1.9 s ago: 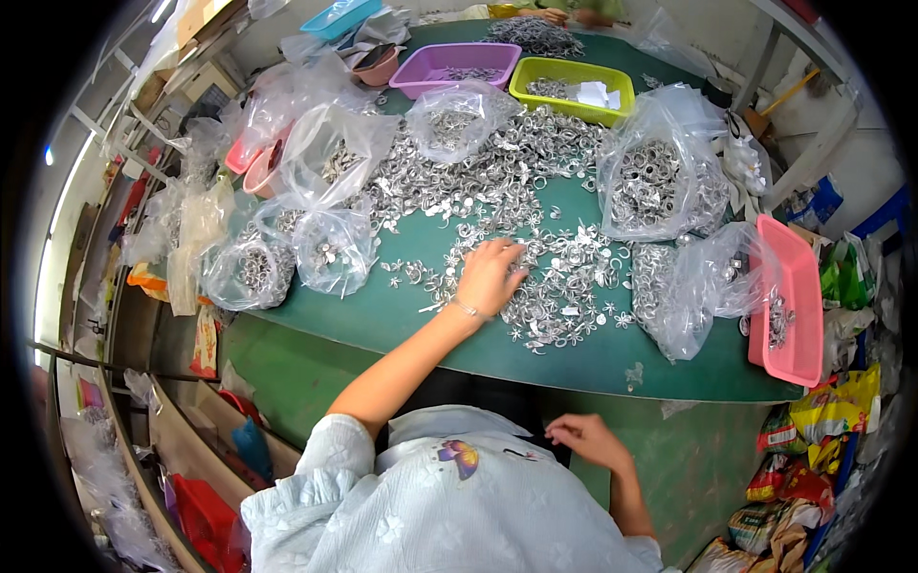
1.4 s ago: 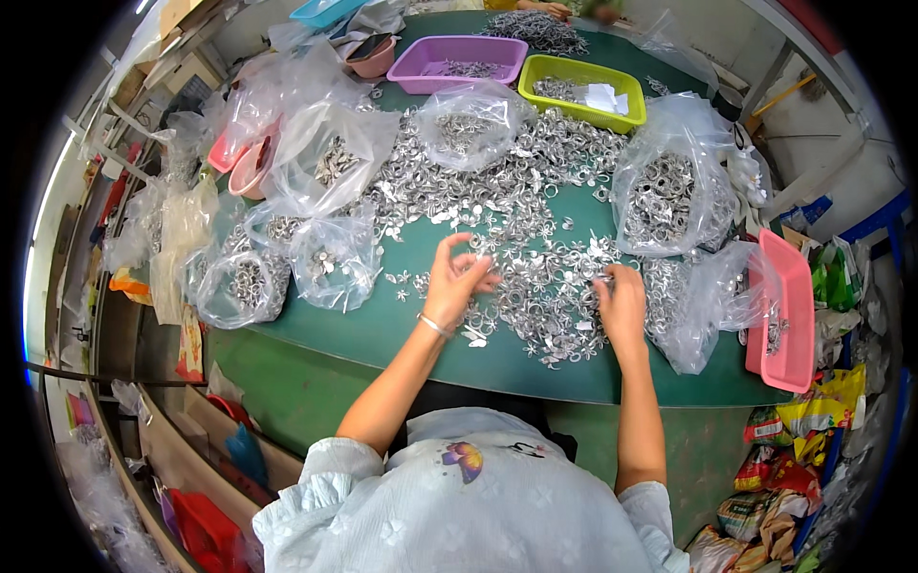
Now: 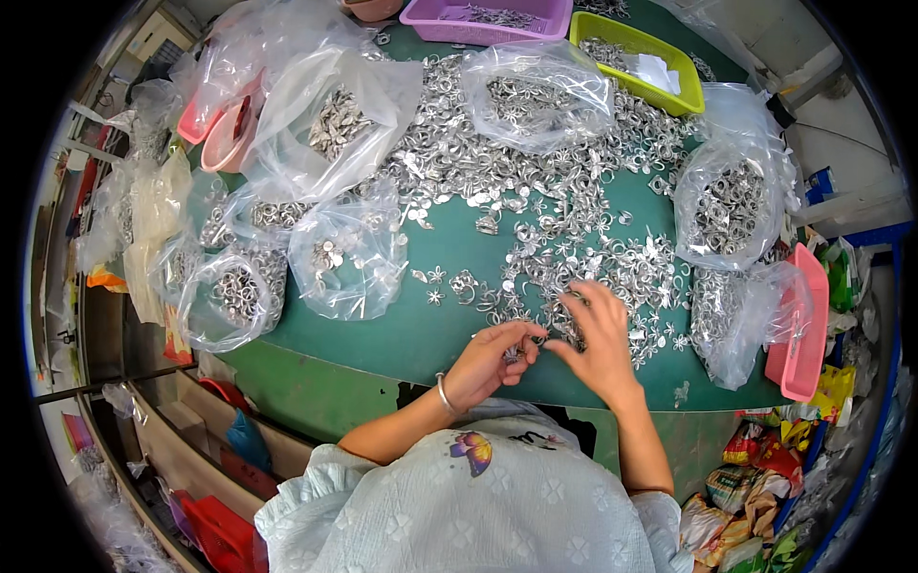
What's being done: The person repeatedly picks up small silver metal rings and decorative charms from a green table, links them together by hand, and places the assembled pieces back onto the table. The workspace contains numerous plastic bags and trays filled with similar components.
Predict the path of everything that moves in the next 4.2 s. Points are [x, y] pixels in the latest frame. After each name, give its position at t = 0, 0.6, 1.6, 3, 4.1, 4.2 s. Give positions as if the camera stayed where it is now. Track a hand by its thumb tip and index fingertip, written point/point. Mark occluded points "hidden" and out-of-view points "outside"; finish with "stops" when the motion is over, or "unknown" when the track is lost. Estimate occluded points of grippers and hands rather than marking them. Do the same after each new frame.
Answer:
bunch of silver leaf charms: [512, 354] [501, 356] [502, 360] [491, 366] [505, 375] [507, 376]
left hand: [522, 326]/[542, 333] [506, 331]/[528, 339] [509, 327]/[534, 337] [507, 327]/[530, 328] [526, 355]/[535, 322] [527, 358]/[537, 324]
right hand: [553, 342]/[568, 304] [558, 304]/[571, 289] [566, 252]/[582, 225] [562, 212]/[573, 205] [566, 235]/[573, 221] [562, 243]/[567, 228]

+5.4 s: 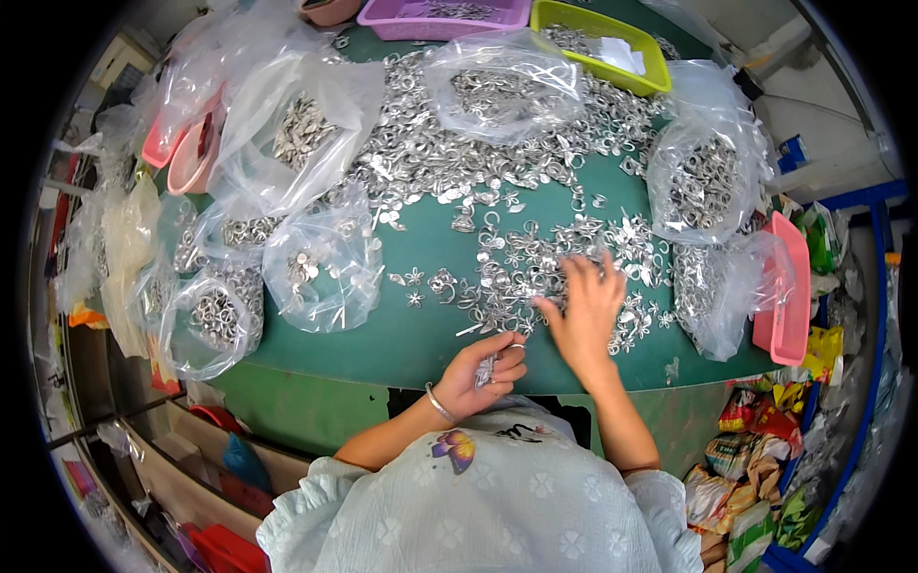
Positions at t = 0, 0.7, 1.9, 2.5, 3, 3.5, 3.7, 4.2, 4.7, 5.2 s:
bunch of silver leaf charms: [485, 371] [455, 354] [534, 364] [542, 360] [542, 364] [541, 375] [538, 375] [530, 368] stops
left hand: [505, 333]/[519, 343] [464, 312]/[477, 320] [554, 328]/[570, 312] [555, 336]/[575, 318] [553, 336]/[573, 325] [556, 350]/[573, 333] [559, 350]/[571, 327] [548, 338]/[561, 334] [556, 345]/[570, 323] [545, 335]/[563, 335]
right hand: [537, 302]/[563, 266] [494, 321]/[483, 311] [605, 289]/[618, 283] [634, 281]/[645, 267] [641, 287]/[644, 276] [616, 250]/[626, 229] [613, 280]/[617, 261] [628, 297]/[635, 280] [630, 292]/[628, 282] [610, 260]/[617, 251]

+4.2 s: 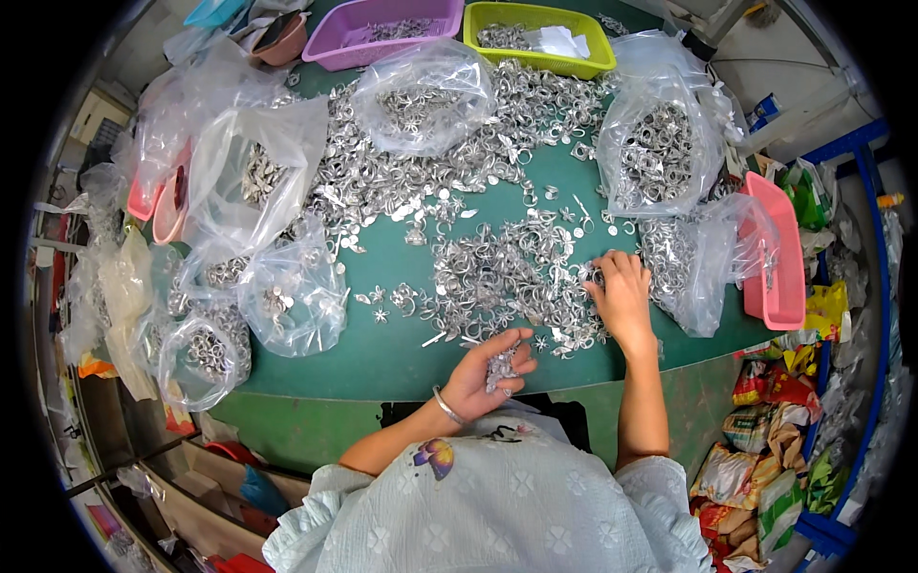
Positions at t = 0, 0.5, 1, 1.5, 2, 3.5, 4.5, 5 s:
bunch of silver leaf charms: [499, 370] [508, 375] [501, 372] [496, 369] [488, 371] stops
left hand: [513, 338]/[527, 332] [520, 343]/[536, 319] [509, 335]/[529, 333] [493, 327]/[507, 338] [489, 330]/[503, 336] [486, 340]/[499, 339] [488, 339]/[506, 338] [490, 339]/[511, 336]
right hand: [597, 285]/[602, 266] [595, 279]/[591, 270] [574, 249]/[579, 240] [523, 300]/[527, 276] [529, 264]/[536, 258] [547, 272]/[539, 272] [589, 224]/[581, 214] [620, 208]/[609, 204]

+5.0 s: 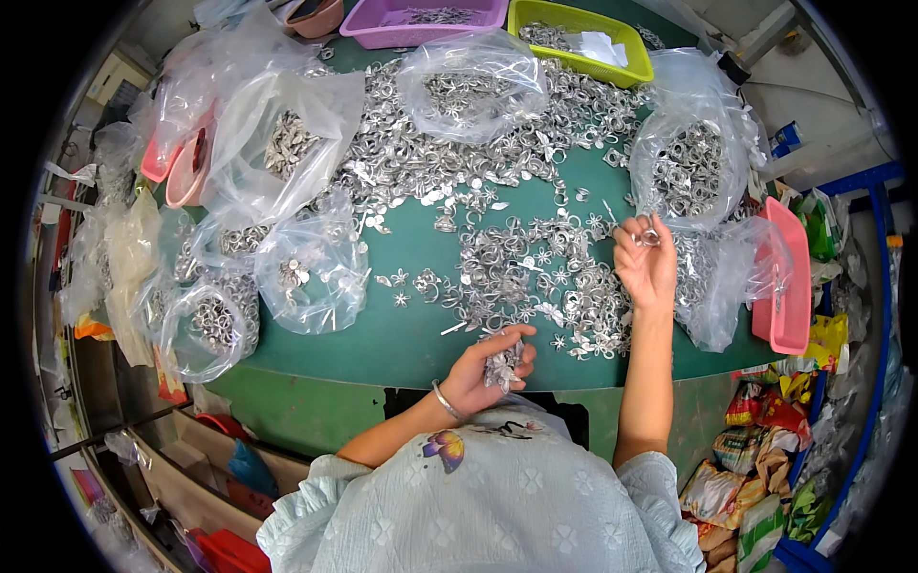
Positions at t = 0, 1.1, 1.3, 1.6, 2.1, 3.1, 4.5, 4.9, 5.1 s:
bunch of silver leaf charms: [502, 367] [497, 362] [497, 365] [495, 364] [504, 359] [500, 335] [435, 321] stops
bunch of silver rings: [647, 238] hidden hidden [584, 272] [564, 304] [565, 319] [539, 298] [555, 299] [564, 291]
left hand: [511, 333]/[531, 332] [505, 334]/[519, 325] [505, 337]/[517, 325] [505, 337]/[517, 326] [518, 323]/[530, 321] [527, 326]/[528, 322] [457, 311]/[457, 305] stops
right hand: [649, 217]/[639, 212] [578, 264]/[579, 242] [552, 293]/[550, 272] [591, 258]/[580, 258] [566, 291]/[556, 285] [558, 308]/[556, 301] [519, 292]/[518, 288] [563, 278]/[556, 273] [577, 263]/[560, 253]

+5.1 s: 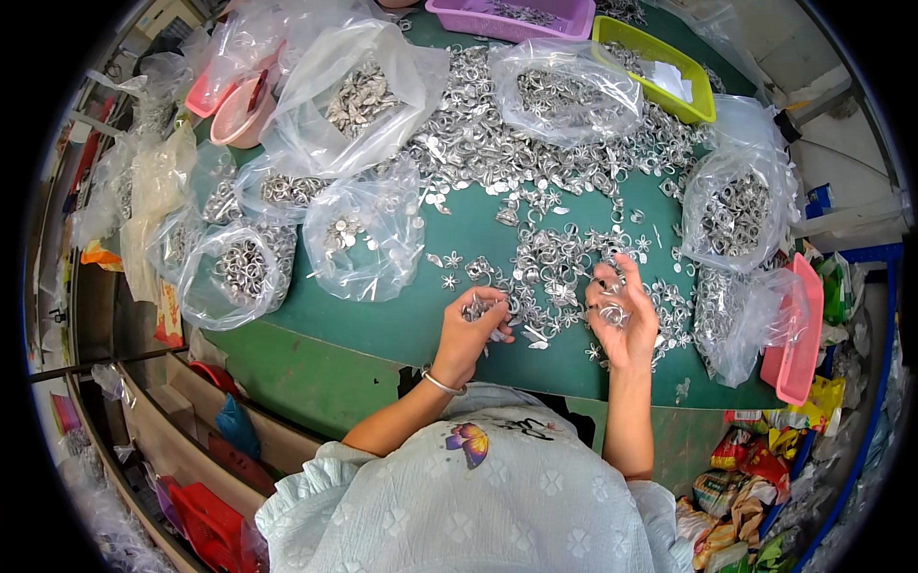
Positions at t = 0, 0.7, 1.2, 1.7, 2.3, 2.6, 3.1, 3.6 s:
bunch of silver leaf charms: [480, 311] [484, 310] [482, 309] [482, 309] [494, 304] [510, 303] [503, 301] [510, 313]
bunch of silver rings: [612, 304] [614, 282] [611, 282] [604, 284] [587, 289] [579, 312] [574, 316] [584, 322]
left hand: [505, 305]/[506, 300] [508, 306]/[508, 300] [507, 305]/[508, 300] [509, 304]/[509, 300] [525, 303]/[524, 281] [543, 307]/[538, 288] [535, 303]/[531, 289] [542, 321]/[542, 310]
right hand: [629, 279]/[614, 267] [598, 273]/[595, 276] [599, 265]/[596, 271] [598, 260]/[592, 269] [581, 274]/[573, 283] [578, 289]/[566, 299] [564, 302]/[561, 308] [582, 299]/[573, 307]

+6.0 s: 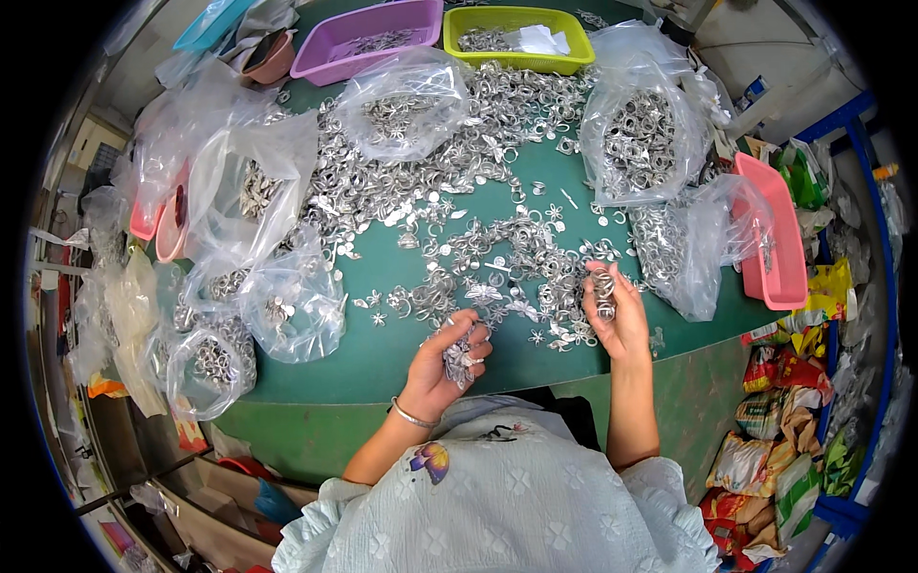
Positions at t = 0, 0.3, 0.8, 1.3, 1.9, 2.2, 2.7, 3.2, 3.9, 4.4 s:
bunch of silver leaf charms: [459, 358] [475, 361] [469, 364] [468, 363] [473, 362] [469, 358] [469, 323] [459, 323] [433, 355] [422, 371]
bunch of silver rings: [602, 294] [577, 304] [635, 269] [624, 272] [600, 290] [567, 310] [535, 314] [549, 297] [569, 285] [512, 317]
left hand: [462, 321]/[471, 316] [489, 324]/[497, 321] [483, 329]/[490, 326] [481, 328]/[488, 324] [477, 322]/[490, 323] [461, 318]/[482, 322] [495, 324]/[494, 305] [485, 315]/[485, 307] [407, 321]/[436, 312] [408, 337]/[422, 341]
right hand: [608, 269]/[593, 265] [588, 276]/[574, 272] [611, 258]/[616, 242] [621, 242]/[611, 248] [594, 261]/[588, 276] [542, 286]/[542, 296] [524, 291]/[518, 295] [534, 283]/[528, 284] [587, 253]/[559, 254] [511, 288]/[495, 294]

